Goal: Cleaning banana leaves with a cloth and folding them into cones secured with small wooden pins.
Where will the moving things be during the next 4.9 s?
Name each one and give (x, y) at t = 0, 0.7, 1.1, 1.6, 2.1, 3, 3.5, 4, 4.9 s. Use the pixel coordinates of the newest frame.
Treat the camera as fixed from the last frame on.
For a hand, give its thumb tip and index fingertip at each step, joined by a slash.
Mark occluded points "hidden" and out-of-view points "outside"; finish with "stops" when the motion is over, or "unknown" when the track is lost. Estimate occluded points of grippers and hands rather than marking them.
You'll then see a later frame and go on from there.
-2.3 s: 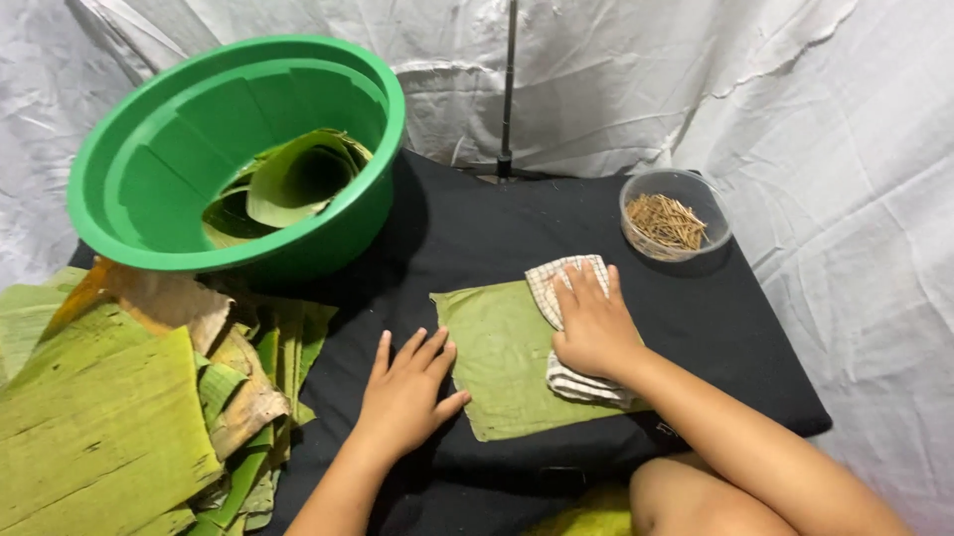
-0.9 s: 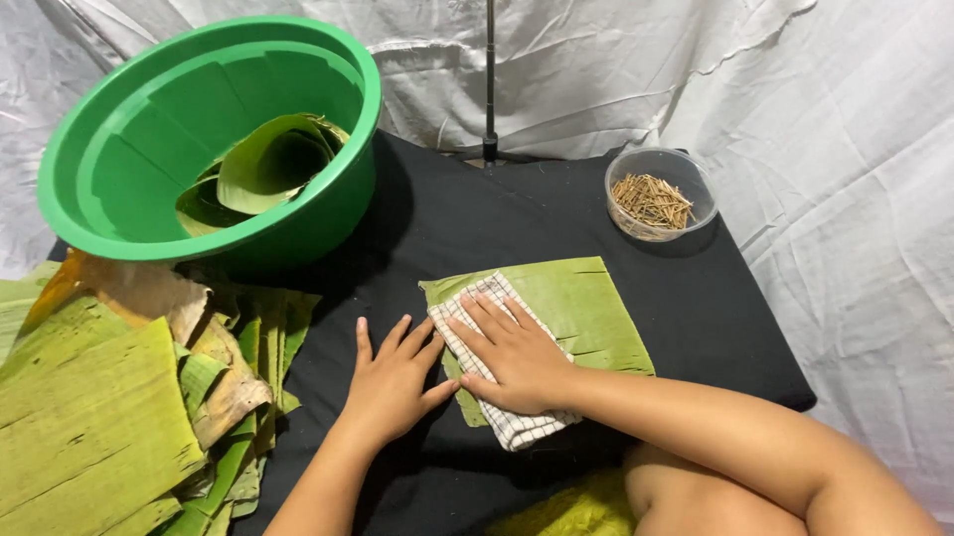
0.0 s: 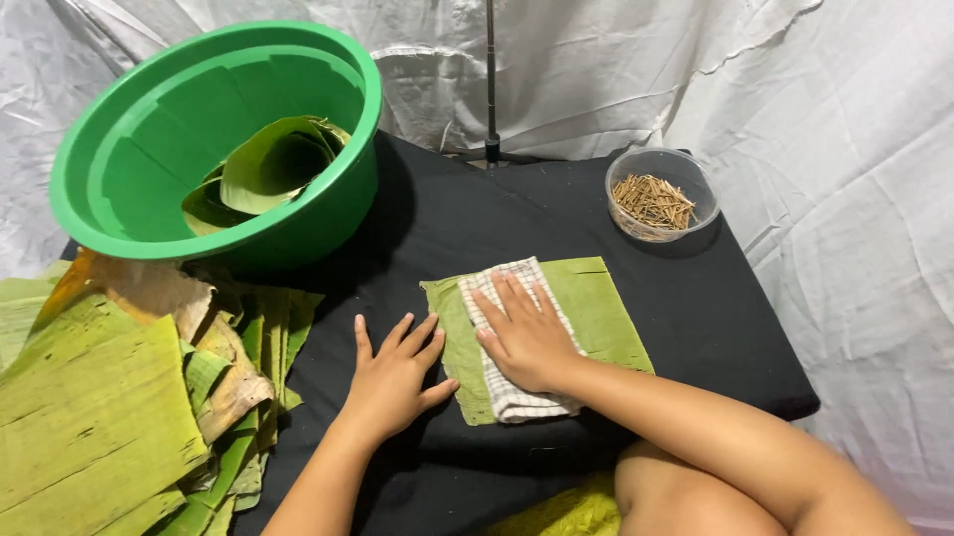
white checkered cloth: (519, 339) (503, 337) (594, 338) (486, 336) (583, 322) (541, 340) (490, 345) (545, 328) (500, 295)
left hand: (455, 388)/(437, 335) (550, 366)/(510, 313) (635, 368)/(604, 311) (542, 351)/(484, 314) (632, 350)/(594, 295) (588, 374)/(546, 311) (537, 374)/(490, 318) (593, 362)/(547, 301) (554, 320)/(504, 270)
right hand: (483, 332)/(478, 290) (627, 333)/(622, 318) (632, 331)/(627, 321) (625, 330)/(631, 329) (626, 330)/(636, 329) (626, 324)/(636, 328) (629, 324)/(637, 327) (627, 326)/(636, 328) (626, 327)/(608, 320)

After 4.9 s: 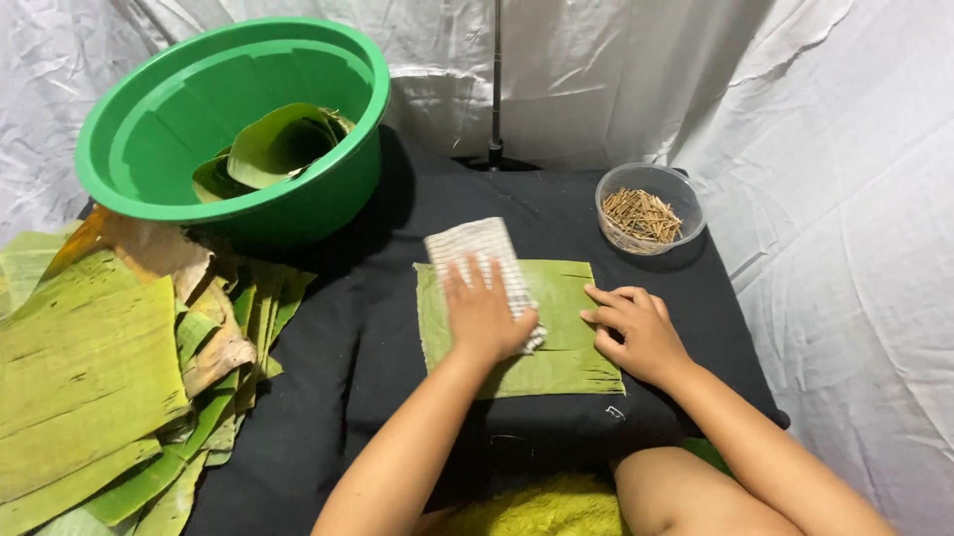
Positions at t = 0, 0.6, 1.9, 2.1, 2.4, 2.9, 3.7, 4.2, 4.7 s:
white checkered cloth: (481, 286) (480, 306) (380, 304) (379, 309) (378, 313) (378, 313) (386, 304) (414, 247) (508, 330)
rectangular banana leaf piece: (522, 328) (522, 328) (522, 328) (524, 329) (516, 321) (556, 293) (554, 316) (543, 318) (543, 318)
left hand: (532, 316)/(490, 265) (523, 341)/(486, 286) (381, 307)/(407, 279) (405, 373)/(437, 324) (443, 412)/(442, 372) (431, 346)/(448, 320) (392, 349)/(408, 305) (423, 305)/(403, 261) (526, 371)/(534, 326)
right hand: (601, 329)/(584, 321) (606, 330)/(591, 322) (590, 408)/(575, 332) (603, 392)/(588, 349) (601, 369)/(594, 355) (644, 293)/(648, 287) (589, 326)/(580, 308) (573, 337)/(563, 304) (571, 338)/(566, 303)

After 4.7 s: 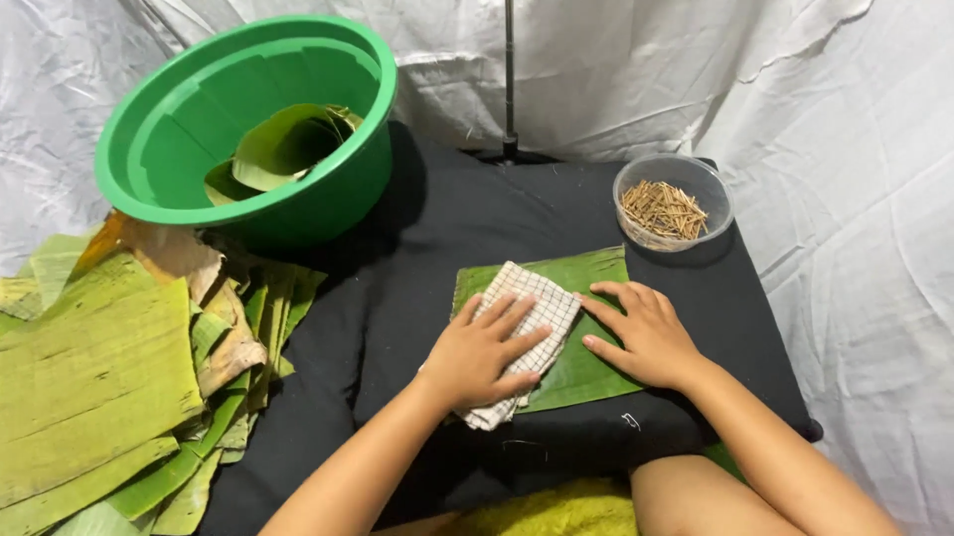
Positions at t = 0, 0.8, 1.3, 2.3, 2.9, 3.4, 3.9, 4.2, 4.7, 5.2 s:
white checkered cloth: (516, 337) (539, 328) (545, 324) (576, 319) (503, 334) (554, 319) (522, 333) (453, 328) (404, 270) (362, 288)
rectangular banana leaf piece: (560, 333) (560, 333) (560, 333) (560, 333) (560, 333) (560, 333) (560, 333) (560, 333) (560, 333) (526, 334)
left hand: (537, 377)/(545, 329) (579, 339)/(540, 294) (590, 336)/(547, 290) (622, 331)/(577, 282) (550, 345)/(507, 298) (597, 332)/(559, 285) (564, 348)/(531, 296) (474, 343)/(464, 295) (395, 285)/(401, 247) (458, 336)/(439, 294)
right hand: (584, 339)/(578, 302) (601, 330)/(595, 278) (626, 306)/(622, 262) (627, 292)/(619, 263) (620, 299)/(614, 273) (625, 298)/(617, 267) (622, 295)/(616, 267) (620, 299)/(613, 274) (613, 318)/(608, 282) (612, 315)/(606, 281)

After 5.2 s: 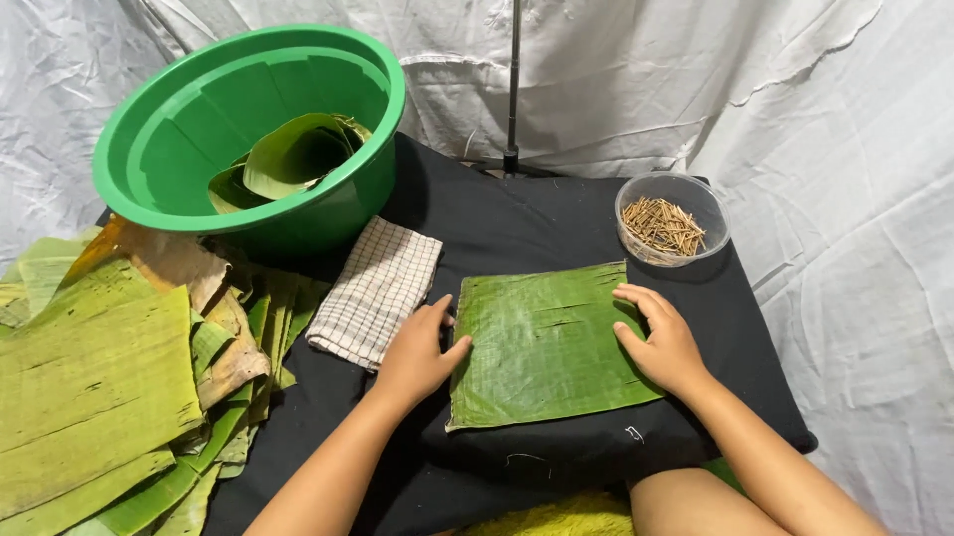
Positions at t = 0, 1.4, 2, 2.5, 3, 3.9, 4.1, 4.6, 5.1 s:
rectangular banana leaf piece: (549, 345) (519, 312) (534, 332) (547, 328) (529, 330) (517, 335) (516, 350) (508, 342) (505, 349)
left hand: (468, 345)/(449, 301) (463, 333)/(461, 312) (484, 352)/(494, 347) (479, 361)/(481, 363) (476, 349)/(479, 307) (467, 365)/(486, 318) (460, 368)/(489, 326) (464, 355)/(456, 309) (447, 347)/(431, 315)
right hand: (619, 330)/(615, 296) (614, 323)/(612, 315) (580, 310)/(568, 335) (565, 311)/(569, 333) (500, 404)/(515, 361) (555, 284)/(554, 297) (558, 289)/(568, 306) (534, 330)/(537, 314) (526, 342)/(532, 338)

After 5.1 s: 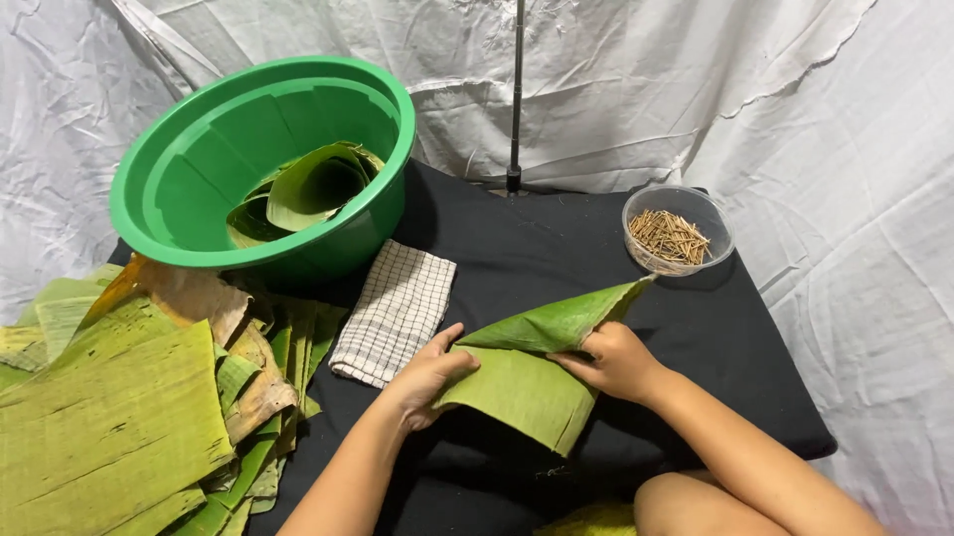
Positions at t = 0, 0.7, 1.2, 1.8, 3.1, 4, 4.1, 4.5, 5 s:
rectangular banana leaf piece: (540, 362) (555, 377) (549, 346) (576, 394) (554, 362) (572, 342) (566, 347) (572, 357) (583, 356)
left hand: (472, 363)/(450, 331) (475, 361)/(455, 320) (516, 398)/(509, 305) (531, 447)/(535, 419) (515, 343)/(525, 413) (539, 395)/(514, 318) (536, 395)/(526, 329) (527, 399)/(537, 391) (532, 385)/(553, 394)
right hand: (552, 354)/(557, 349) (540, 366)/(552, 354) (561, 371)/(569, 386) (581, 422)/(548, 411) (559, 403)/(548, 374) (539, 376)/(559, 346) (534, 386)/(554, 354) (572, 374)/(570, 366) (584, 389)/(582, 381)

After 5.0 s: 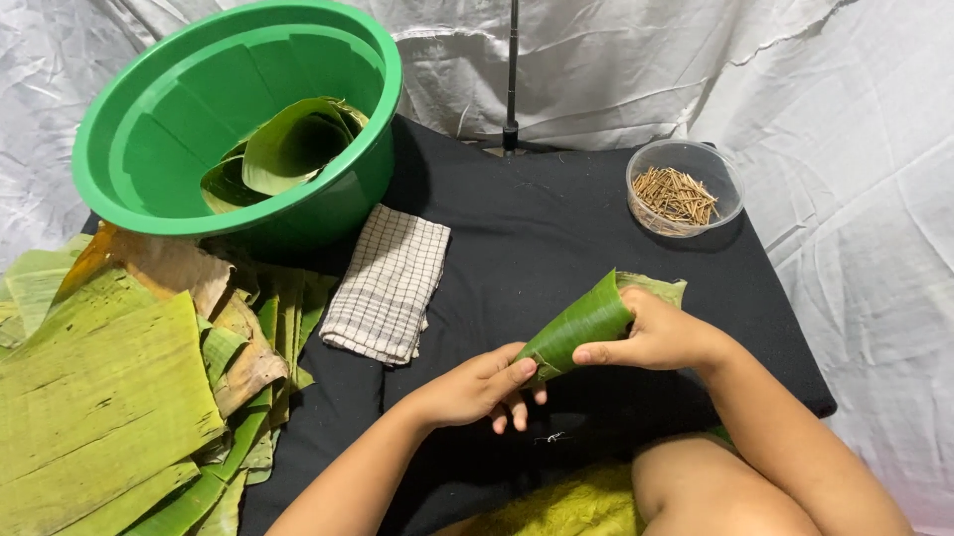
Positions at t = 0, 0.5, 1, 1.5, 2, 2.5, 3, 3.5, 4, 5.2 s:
rectangular banana leaf piece: (581, 325) (588, 336) (577, 314) (561, 283) (558, 287) (582, 305) (561, 315) (559, 333) (552, 339) (557, 358)
left hand: (527, 355)/(549, 363) (519, 347)/(542, 372) (510, 329)/(530, 369) (499, 313)/(527, 332) (524, 360)/(497, 283) (501, 335)/(510, 298) (507, 357)/(509, 368) (505, 336)/(502, 336) (500, 342)/(496, 319) (515, 322)/(501, 327)
right hand: (581, 358)/(579, 350) (605, 351)/(605, 342) (611, 321)/(611, 256) (535, 337)/(540, 323) (612, 283)/(610, 270) (670, 269)/(643, 256) (632, 261)/(630, 231) (621, 260)/(617, 253) (646, 240)/(631, 251) (542, 337)/(519, 325)

